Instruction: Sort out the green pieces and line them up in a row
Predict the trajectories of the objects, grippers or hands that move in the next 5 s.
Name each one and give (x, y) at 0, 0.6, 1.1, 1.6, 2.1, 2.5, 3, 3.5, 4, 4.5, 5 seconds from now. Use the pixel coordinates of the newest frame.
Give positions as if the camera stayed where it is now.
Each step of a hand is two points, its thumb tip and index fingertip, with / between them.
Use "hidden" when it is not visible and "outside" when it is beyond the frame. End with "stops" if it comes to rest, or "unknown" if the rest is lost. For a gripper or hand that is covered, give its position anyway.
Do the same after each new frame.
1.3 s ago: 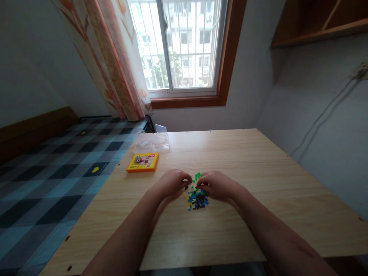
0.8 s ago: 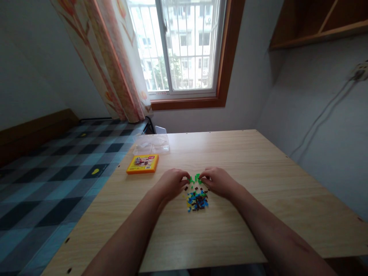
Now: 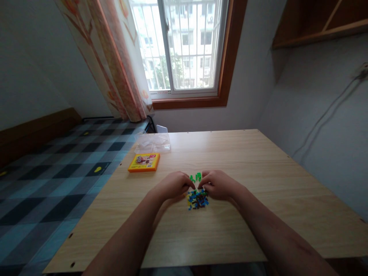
small green piece: hidden (198, 191) (199, 186) (201, 181) stops
left hand: (187, 186)/(195, 191) (185, 183)/(194, 184) (185, 186)/(194, 188) (186, 185)/(195, 184) (189, 187)/(199, 188) (191, 188)/(201, 190) (187, 187)/(196, 190) (193, 191)/(203, 195) (190, 190)/(199, 194) (190, 189)/(198, 192) (193, 191)/(203, 192)
right hand: (206, 186)/(198, 190) (206, 190)/(197, 194) (205, 185)/(198, 188) (209, 189)/(202, 194) (209, 185)/(201, 189) (210, 184)/(203, 189) (212, 186)/(205, 191) (211, 189)/(203, 194) (212, 190)/(203, 195) (213, 188)/(206, 193) (213, 188)/(205, 192)

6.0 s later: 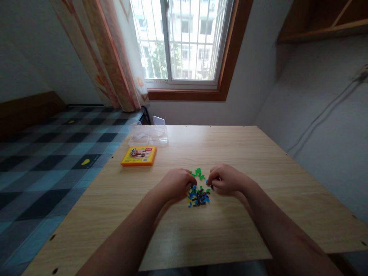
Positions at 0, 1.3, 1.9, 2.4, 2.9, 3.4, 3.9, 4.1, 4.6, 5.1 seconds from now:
small green piece: hidden hidden hidden hidden hidden (205, 190) (202, 182) (199, 179) hidden hidden
left hand: (190, 184)/(197, 187) (194, 188)/(202, 191) (187, 172)/(192, 170) (191, 180)/(194, 183) (190, 180)/(193, 184) (190, 181)/(195, 184) (190, 180)/(194, 182) (190, 179)/(194, 182) (188, 186)/(193, 190) (190, 184)/(191, 188)
right hand: (215, 183)/(207, 188) (211, 183)/(201, 185) (211, 186)/(201, 190) (210, 183)/(200, 186) (212, 183)/(202, 186) (209, 191)/(206, 191) (207, 183)/(202, 186) (203, 177)/(199, 179) (206, 190)/(200, 192) (207, 188)/(202, 192)

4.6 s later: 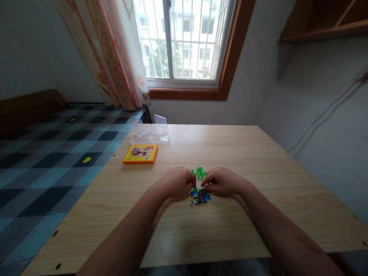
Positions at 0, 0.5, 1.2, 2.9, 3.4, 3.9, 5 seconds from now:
left hand: (189, 185)/(194, 188) (191, 183)/(193, 186) (192, 185)/(200, 186) (192, 181)/(198, 183) (193, 184)/(200, 186) (188, 174)/(192, 175) (186, 181)/(190, 186)

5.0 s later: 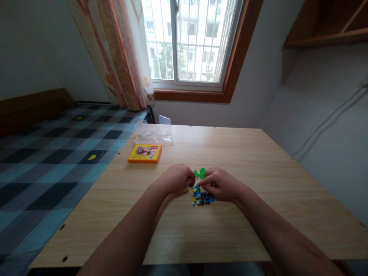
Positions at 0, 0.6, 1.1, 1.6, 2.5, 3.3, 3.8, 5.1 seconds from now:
left hand: (189, 181)/(193, 186) (190, 182)/(197, 185) (190, 179)/(197, 179) (191, 182)/(196, 186) (190, 183)/(197, 187) (189, 180)/(192, 185) (190, 179)/(198, 179) (189, 180)/(194, 185)
right hand: (204, 187)/(198, 190) (210, 185)/(202, 187) (209, 185)/(202, 186) (211, 185)/(200, 188) (210, 184)/(200, 186) (211, 185)/(201, 188) (211, 181)/(201, 183) (213, 186)/(203, 191)

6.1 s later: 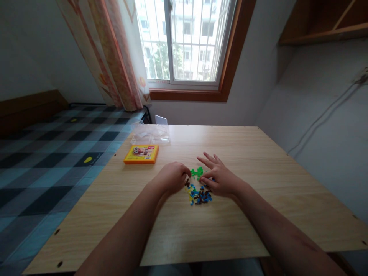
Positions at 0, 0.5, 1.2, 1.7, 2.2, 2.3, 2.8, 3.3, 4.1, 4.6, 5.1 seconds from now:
left hand: (186, 175)/(191, 178) (187, 179)/(194, 182) (185, 184)/(193, 187) (185, 181)/(192, 183) (183, 180)/(188, 184) (184, 180)/(189, 183) (184, 181)/(193, 180) (189, 188)/(194, 189) (184, 186)/(187, 187) (186, 186)/(194, 189) (184, 184)/(190, 186)
right hand: (202, 181)/(201, 183) (205, 181)/(204, 186) (202, 184)/(201, 187) (199, 188)/(198, 191) (197, 189)/(195, 192) (198, 188)/(197, 191) (199, 190)/(205, 195) (200, 190)/(203, 195) (202, 188)/(200, 189) (207, 188)/(205, 189) (204, 188)/(200, 191)

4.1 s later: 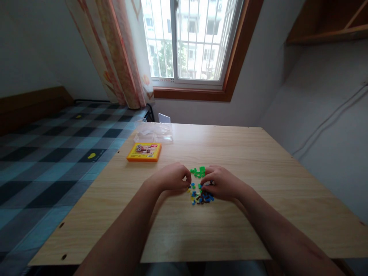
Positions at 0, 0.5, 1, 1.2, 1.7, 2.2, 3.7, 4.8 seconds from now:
left hand: (186, 184)/(189, 186) (188, 185)/(196, 188) (185, 182)/(192, 185) (187, 185)/(195, 187) (187, 180)/(195, 181) (187, 181)/(196, 181) (196, 186)/(196, 187) (191, 188)/(199, 191)
right hand: (204, 188)/(202, 188) (209, 188)/(206, 189) (206, 187)/(201, 190) (204, 187)/(200, 190) (204, 189)/(199, 192) (207, 180)/(205, 184) (209, 188)/(207, 194) (207, 191)/(204, 196)

